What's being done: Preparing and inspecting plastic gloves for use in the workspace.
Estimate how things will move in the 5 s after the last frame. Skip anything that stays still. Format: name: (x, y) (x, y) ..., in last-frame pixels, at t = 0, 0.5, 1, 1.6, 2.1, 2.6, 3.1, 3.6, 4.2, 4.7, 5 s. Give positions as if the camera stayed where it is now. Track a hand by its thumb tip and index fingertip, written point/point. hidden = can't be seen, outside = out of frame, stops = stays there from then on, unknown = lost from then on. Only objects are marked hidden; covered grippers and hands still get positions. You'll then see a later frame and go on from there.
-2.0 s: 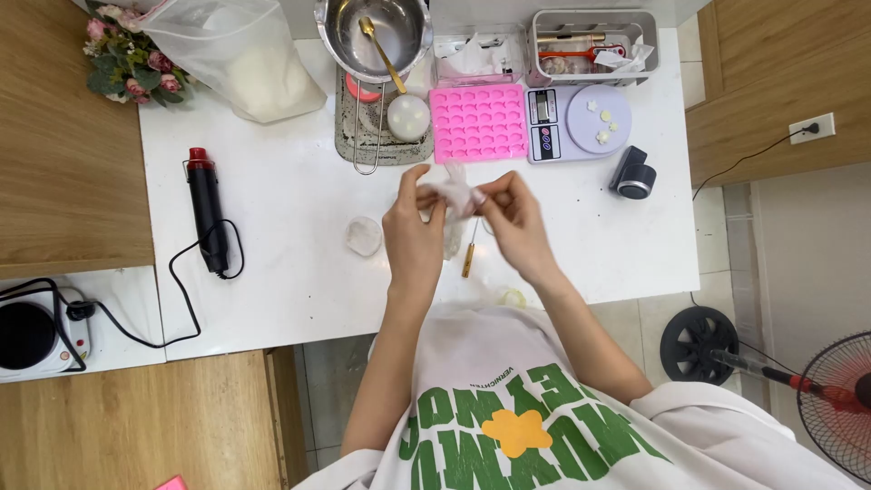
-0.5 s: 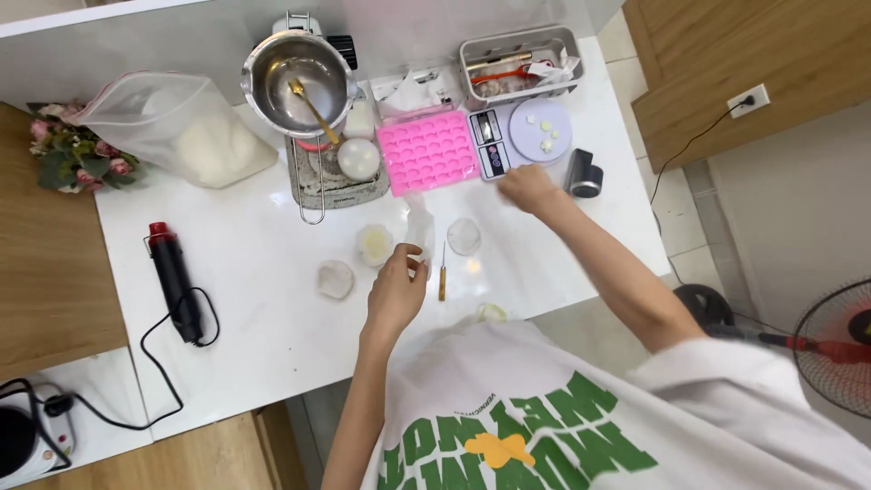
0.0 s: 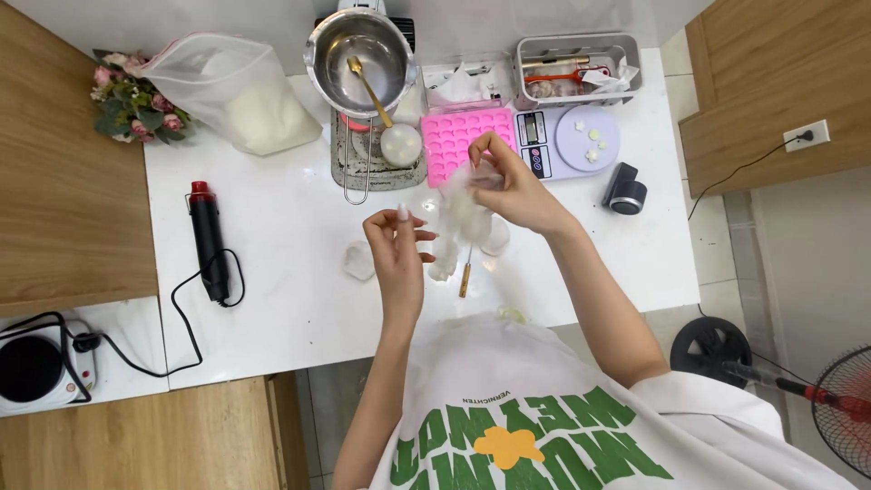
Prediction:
translucent white plastic glove: (470, 201) (479, 210) (460, 227) (458, 222) (442, 216) (721, 106) (505, 215) (501, 252) (489, 229) (494, 212) (489, 202)
left hand: (404, 208)/(404, 214) (470, 228)/(443, 207) (443, 223)/(437, 221) (461, 223)/(444, 209) (425, 226)/(415, 200) (411, 239)/(389, 214) (430, 283)/(410, 261) (415, 222)/(464, 225) (434, 229)/(445, 206) (418, 227)/(415, 193) (447, 236)/(436, 213)
right hand: (466, 198)/(475, 165) (491, 190)/(467, 181) (493, 211)/(474, 213) (483, 240)/(470, 228) (473, 238)/(454, 225) (602, 169)/(607, 154) (556, 222)/(539, 209) (542, 273)/(500, 211) (557, 206)/(503, 210) (539, 181)/(507, 183) (544, 182)/(508, 184)

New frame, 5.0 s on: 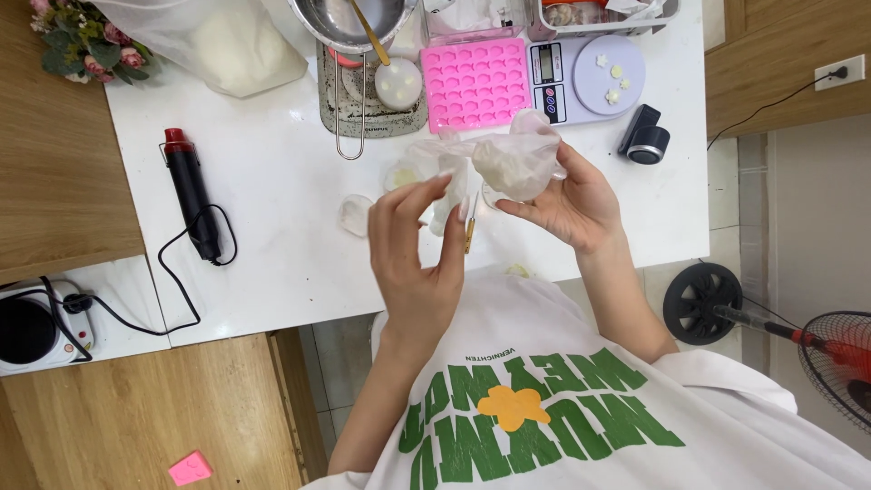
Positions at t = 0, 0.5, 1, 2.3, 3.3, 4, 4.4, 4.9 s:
translucent white plastic glove: (506, 162) (517, 168) (513, 161) (512, 151) (530, 143) (541, 153) (543, 142) (556, 140)
left hand: (461, 204)/(450, 178) (481, 186)/(479, 170) (486, 191)/(490, 173) (465, 182)/(477, 182) (467, 215)/(464, 207) (503, 219)/(477, 185) (522, 204)/(476, 149) (515, 197)/(498, 159)
right hand: (565, 138)/(524, 140) (571, 137)/(542, 154) (571, 135)/(524, 139) (576, 135)/(545, 132) (593, 119)/(578, 120) (615, 116)/(586, 88) (552, 179)/(562, 117) (558, 167)/(576, 109)

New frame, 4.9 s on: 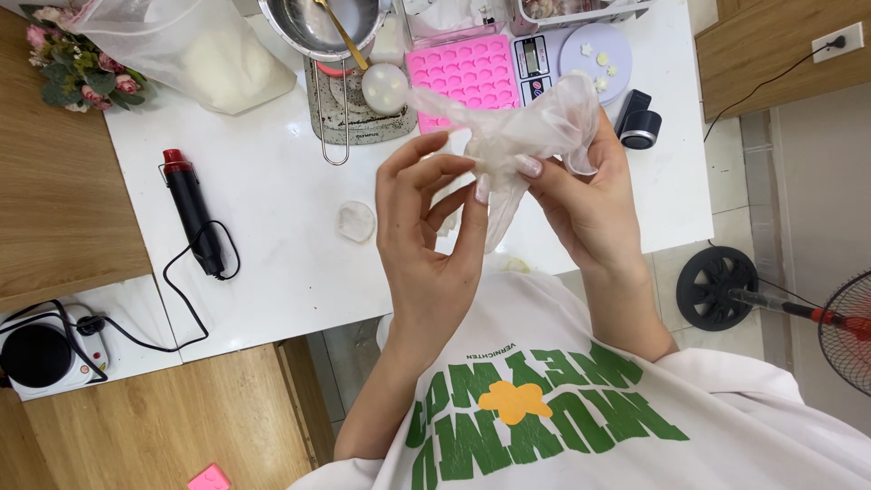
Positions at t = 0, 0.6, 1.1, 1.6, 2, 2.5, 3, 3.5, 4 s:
translucent white plastic glove: (525, 137) (538, 131) (538, 137) (526, 146) (526, 145) (511, 159) (493, 147) (483, 155) (476, 139)
left hand: (486, 198)/(463, 162) (488, 192)/(482, 170) (482, 190)/(477, 171) (465, 214)/(471, 206) (477, 199)/(470, 184) (452, 216)/(451, 196) (483, 215)/(474, 192) (487, 213)/(474, 187) (476, 199)/(468, 185)
right hand: (532, 164)/(547, 104) (533, 165)/(563, 105) (516, 175)/(578, 126) (534, 175)/(544, 116) (518, 186)/(557, 117) (543, 165)/(582, 128) (560, 139)/(646, 87) (511, 181)/(517, 164) (504, 217)/(510, 187)

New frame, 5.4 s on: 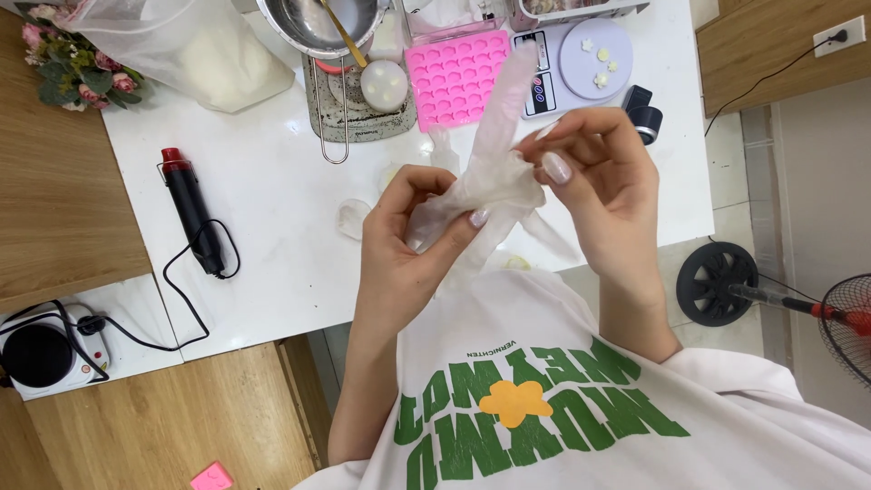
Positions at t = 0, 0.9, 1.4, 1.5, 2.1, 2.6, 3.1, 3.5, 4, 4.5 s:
translucent white plastic glove: (490, 188) (470, 193) (468, 193) (464, 187) (470, 195) (474, 189) (478, 209) (481, 211) (467, 196) (477, 204)
left hand: (487, 214)/(464, 190) (465, 203)/(460, 191) (458, 207)/(451, 207) (462, 209)/(449, 213) (473, 213)/(456, 163) (479, 205)/(465, 159) (457, 214)/(452, 172) (464, 215)/(470, 176) (470, 203)/(471, 176) (476, 219)/(478, 167)
right hand: (547, 159)/(557, 138) (494, 211)/(507, 186) (498, 202)/(504, 191) (497, 199)/(504, 186) (496, 197)/(495, 168) (495, 199)/(517, 172) (506, 197)/(534, 172) (507, 196)/(527, 171) (495, 198)/(489, 178) (518, 202)/(523, 185)

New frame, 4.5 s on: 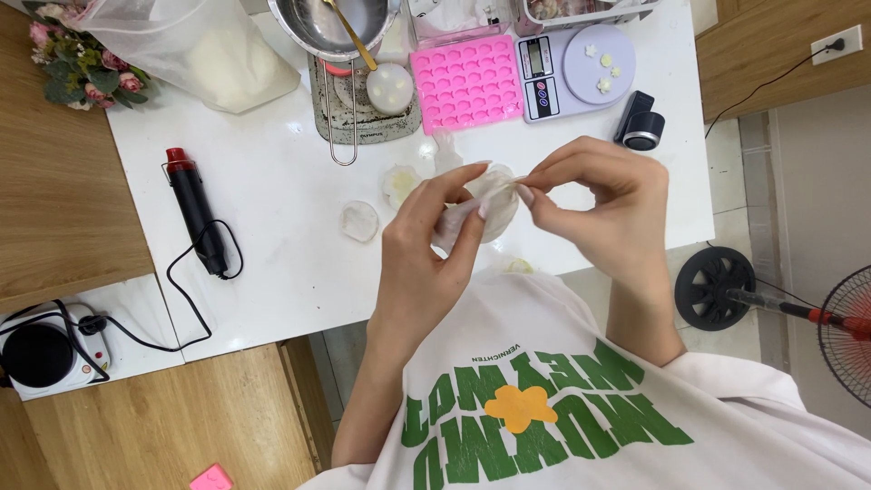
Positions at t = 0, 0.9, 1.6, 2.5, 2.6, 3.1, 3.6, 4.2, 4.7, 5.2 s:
translucent white plastic glove: (483, 207) (462, 222) (456, 213) (491, 141) (492, 141) (485, 170) (487, 169) (487, 172) (478, 172) (478, 164)
left hand: (483, 222)/(486, 171) (442, 202)/(474, 187) (427, 182)/(462, 157) (496, 179)/(489, 154) (491, 175)/(487, 153) (476, 189)/(473, 176) (483, 182)/(472, 178) (483, 178)/(476, 180) (482, 185)/(468, 187) (482, 176)/(469, 181)
right hand: (523, 205)/(529, 189) (555, 99)/(509, 75) (511, 204)/(516, 177) (515, 166)/(523, 151) (512, 164)/(520, 150) (510, 177)/(510, 156) (509, 183)/(512, 165) (495, 176)/(511, 165) (496, 181)/(492, 155) (495, 177)/(494, 162)

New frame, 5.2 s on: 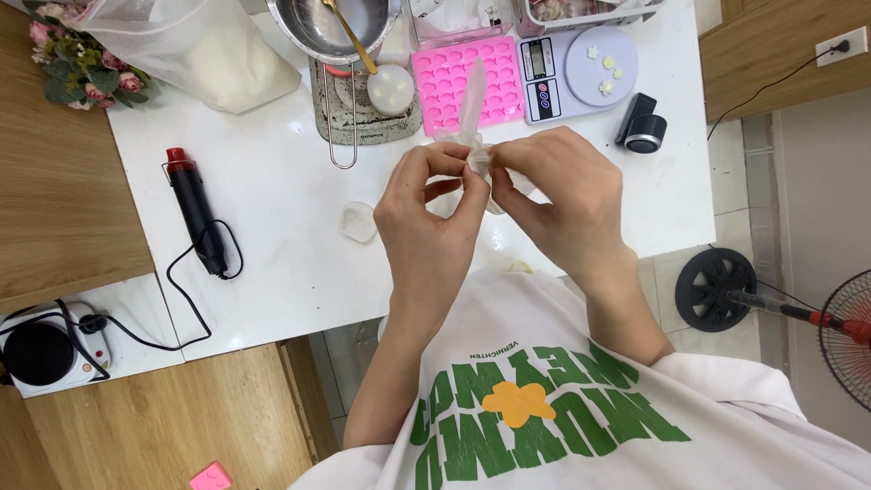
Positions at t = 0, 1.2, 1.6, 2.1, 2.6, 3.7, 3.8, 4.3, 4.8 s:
translucent white plastic glove: (476, 161) (461, 196) (463, 215) (466, 186) (471, 181) (465, 195) (464, 197) (468, 208) (476, 216)
left hand: (480, 172)/(467, 177) (469, 205)/(462, 153) (468, 234)/(449, 170) (469, 210)/(463, 157) (468, 203)/(462, 160) (485, 207)/(488, 181) (485, 208)/(485, 180) (473, 217)/(480, 173) (471, 233)/(485, 185)
right hand: (493, 173)/(492, 158) (488, 183)/(489, 174) (507, 189)/(509, 183) (523, 176)/(520, 166) (511, 188)/(507, 170) (532, 209)/(549, 195) (529, 207)/(538, 186) (506, 201)/(511, 182) (531, 206)/(549, 195)

